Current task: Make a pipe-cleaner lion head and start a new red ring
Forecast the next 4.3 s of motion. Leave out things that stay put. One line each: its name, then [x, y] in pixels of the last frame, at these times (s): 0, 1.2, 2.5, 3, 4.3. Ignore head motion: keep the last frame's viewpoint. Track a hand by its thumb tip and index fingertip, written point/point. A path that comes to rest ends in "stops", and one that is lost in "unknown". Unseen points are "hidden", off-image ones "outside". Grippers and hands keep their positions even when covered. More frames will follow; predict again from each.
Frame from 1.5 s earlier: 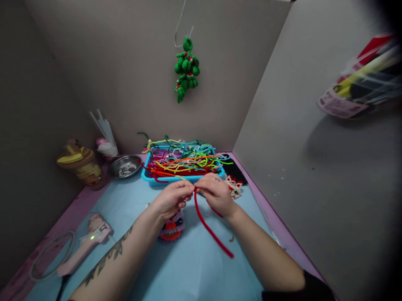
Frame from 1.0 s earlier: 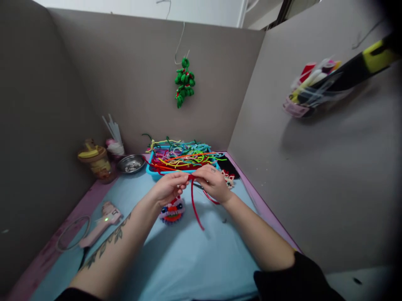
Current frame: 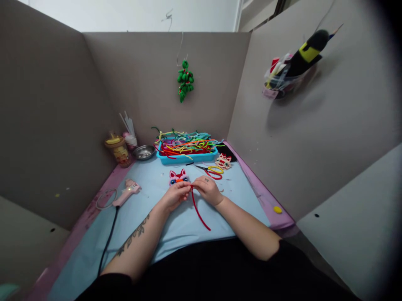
red pipe cleaner: [193, 198] [199, 197] [192, 201] [190, 181] [191, 184]

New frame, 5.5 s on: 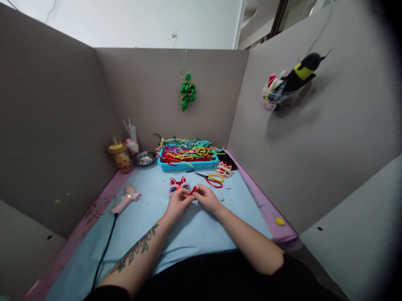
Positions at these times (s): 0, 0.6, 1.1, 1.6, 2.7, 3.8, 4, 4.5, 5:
left hand: [195, 196]/[190, 196] [194, 194]/[193, 191] [186, 188]/[183, 189] [188, 190]/[185, 189] [189, 191]/[185, 187] [191, 195]/[191, 193] [192, 195]/[190, 194] [193, 198]/[192, 194] [192, 195]/[194, 196]

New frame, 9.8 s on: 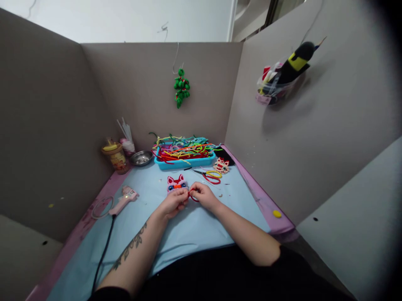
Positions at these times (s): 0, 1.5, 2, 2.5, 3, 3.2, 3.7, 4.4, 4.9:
left hand: [191, 194]/[186, 198] [190, 190]/[188, 195] [187, 188]/[184, 195] [190, 194]/[189, 184] [186, 195]/[189, 192] [187, 194]/[189, 191] [183, 187]/[184, 191] [188, 190]/[186, 195] [190, 192]/[187, 188]

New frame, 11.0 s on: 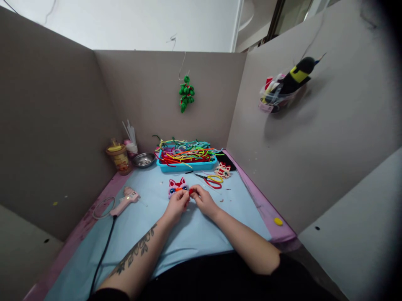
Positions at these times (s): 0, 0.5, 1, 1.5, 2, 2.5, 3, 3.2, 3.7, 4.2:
left hand: [190, 191]/[188, 199] [191, 191]/[187, 200] [190, 192]/[189, 198] [187, 193]/[187, 198] [187, 193]/[187, 200] [187, 193]/[189, 201] [189, 194]/[188, 196] [190, 194]/[189, 197] [189, 192]/[188, 196] [187, 192]/[189, 190]

